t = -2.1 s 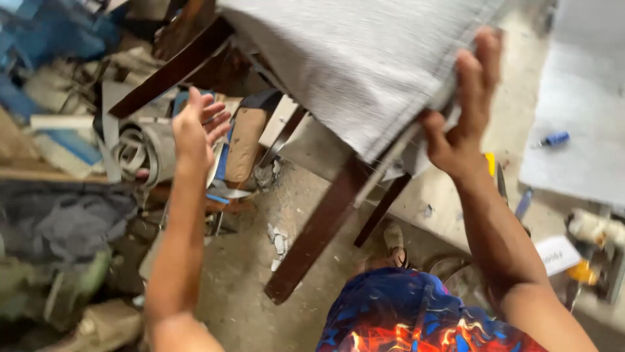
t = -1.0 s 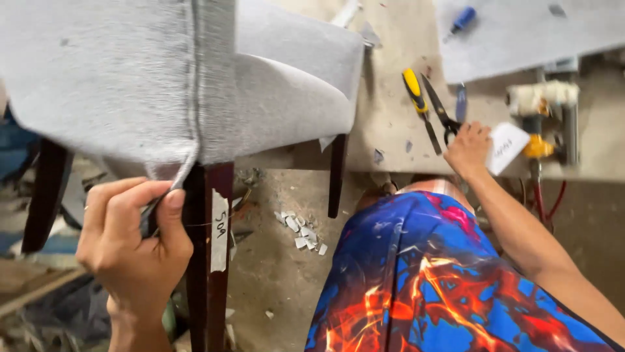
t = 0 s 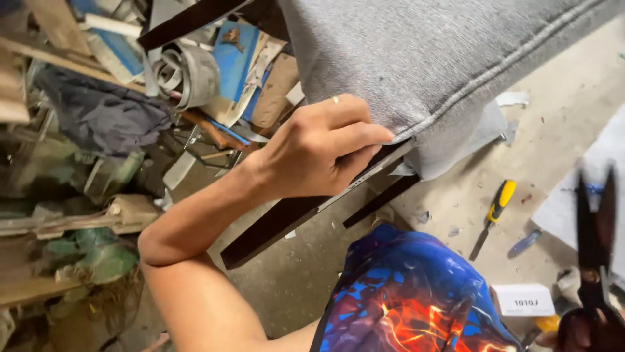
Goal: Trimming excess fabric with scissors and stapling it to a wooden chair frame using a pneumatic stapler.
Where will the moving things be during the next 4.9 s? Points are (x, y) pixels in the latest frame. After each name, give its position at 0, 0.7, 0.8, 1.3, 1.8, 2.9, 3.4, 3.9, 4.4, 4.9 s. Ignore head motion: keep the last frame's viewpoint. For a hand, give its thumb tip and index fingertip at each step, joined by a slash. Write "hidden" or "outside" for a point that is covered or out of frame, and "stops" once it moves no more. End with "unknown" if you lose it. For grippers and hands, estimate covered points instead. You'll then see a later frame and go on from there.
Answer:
large black tailor's scissors: (594, 279) (501, 253) (490, 257) (451, 220) (449, 224) (466, 243) (425, 247) (392, 233) (384, 230) (384, 224)
left hand: (379, 138)/(386, 137) (376, 150)/(376, 149) (375, 153)/(376, 150) (384, 154)/(381, 151) (386, 155)/(384, 149) (368, 111)/(387, 122) (377, 109)/(405, 114) (379, 104)/(402, 102) (385, 114)/(392, 107) (387, 110)/(390, 104)
right hand: (623, 319)/(611, 316) (547, 336)/(560, 342) (514, 336)/(553, 345) (434, 300)/(510, 293) (455, 310)/(508, 307) (527, 313)/(496, 316) (459, 319)/(433, 306) (400, 295)/(374, 272) (387, 296)/(369, 270) (390, 291)/(369, 265)

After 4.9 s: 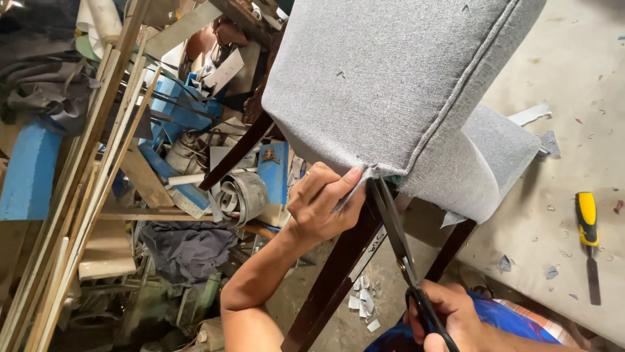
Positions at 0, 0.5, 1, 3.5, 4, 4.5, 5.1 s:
large black tailor's scissors: (406, 269) (409, 269) (406, 264) hidden hidden (368, 337) (390, 308)
left hand: (365, 175)/(360, 171) (360, 179)/(357, 177) (364, 187)/(360, 186) (328, 206)/(314, 174) (326, 182)/(328, 189) (338, 196)/(341, 187) (323, 196)/(334, 193)

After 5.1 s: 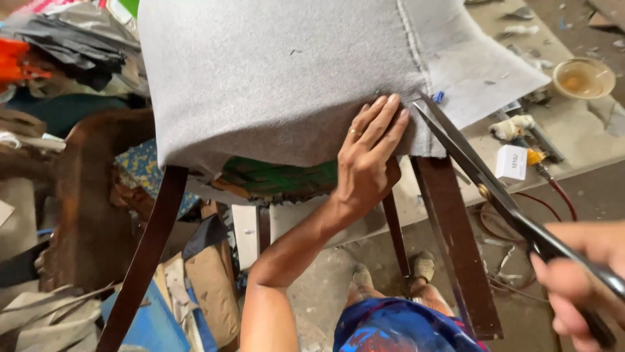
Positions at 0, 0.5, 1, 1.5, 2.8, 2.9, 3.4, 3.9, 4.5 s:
large black tailor's scissors: (498, 200) (504, 167) (501, 171) (482, 164) (472, 173) (474, 172) (477, 177) (543, 173) (570, 166)
left hand: (387, 133)/(406, 112) (386, 131)/(401, 107) (385, 128)/(401, 106) (386, 124)/(398, 105) (401, 119)/(402, 109) (401, 119)/(403, 110) (382, 129)/(396, 122) (381, 147)/(383, 136) (418, 111)/(383, 111)
right hand: (541, 273)/(557, 290) (570, 225)/(595, 246) (548, 242)/(595, 237) (506, 223)/(544, 232) (494, 235)/(523, 244) (495, 240)/(520, 248) (493, 246)/(527, 252) (607, 253)/(592, 253) outside/(604, 221)

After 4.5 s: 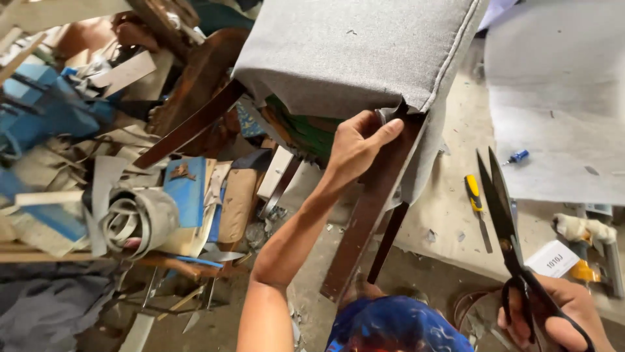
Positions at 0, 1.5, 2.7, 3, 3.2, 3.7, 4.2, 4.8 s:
large black tailor's scissors: (512, 252) (387, 199) (472, 219) (464, 201) (465, 196) (472, 124) (464, 132) (465, 140)
left hand: (396, 125)/(385, 117) (379, 113)/(366, 116) (418, 114)/(412, 103) (414, 112)/(409, 110) (413, 107)/(417, 104) (413, 95)/(426, 97) (412, 105)/(417, 105) (423, 91)/(433, 91)
right hand: (542, 311)/(514, 320) (365, 240)/(382, 263) (490, 268)/(465, 270) (450, 227)/(449, 234) (451, 208)/(448, 209) (467, 178)/(468, 167) (475, 186)/(471, 179) (479, 192)/(469, 187)

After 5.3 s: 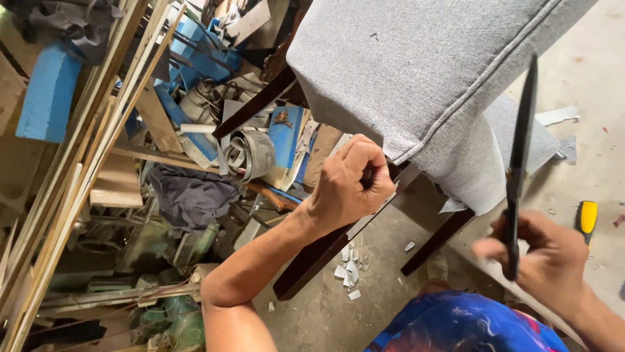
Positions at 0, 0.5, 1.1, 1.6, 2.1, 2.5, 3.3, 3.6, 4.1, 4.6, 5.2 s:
large black tailor's scissors: (518, 171) (370, 149) (419, 124) (412, 139) (383, 145) (399, 133) (404, 127) (401, 131) (395, 121) stops
left hand: (375, 166)/(375, 172) (382, 170)/(382, 163) (372, 156)/(372, 159) (371, 154)/(369, 164) (362, 154)/(359, 168) (367, 156)/(368, 163) (366, 156)/(364, 155) (368, 152)/(367, 158) (356, 155)/(354, 158) (378, 154)/(379, 152) (374, 148)/(367, 159)
right hand: (479, 250)/(496, 234) (422, 160)/(422, 158) (395, 155)/(415, 150) (402, 158)/(427, 149) (422, 157)/(427, 157) (397, 161)/(421, 150) (403, 151)/(429, 141) (404, 154)/(431, 142) (400, 149)/(418, 139) (402, 151)/(424, 140) (399, 151)/(418, 139)

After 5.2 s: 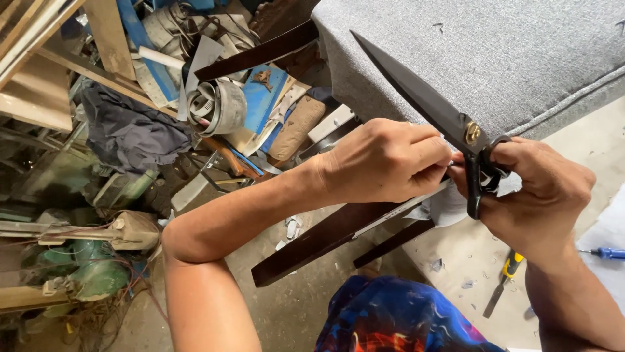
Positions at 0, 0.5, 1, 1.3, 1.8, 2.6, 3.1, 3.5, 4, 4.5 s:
large black tailor's scissors: (459, 127) (442, 140) (443, 141) (448, 135) (419, 153) (433, 143) (425, 145) (435, 128) (412, 127) (456, 117)
left hand: (441, 154)/(429, 164) (427, 158)/(436, 156) (427, 165)/(436, 154) (433, 159)/(436, 156) (427, 162)/(423, 160) (438, 161)/(439, 159) (429, 160)/(418, 167) (432, 172)/(442, 158) (428, 166)/(403, 172) (435, 157)/(422, 167)
right hand: (451, 162)/(478, 156) (448, 162)/(481, 171) (446, 163)/(478, 167) (446, 162)/(478, 164) (469, 169)/(465, 169) (465, 166)/(470, 160) (468, 167)/(470, 164) (462, 166)/(471, 164) (458, 168)/(459, 166) (457, 159)/(479, 174)

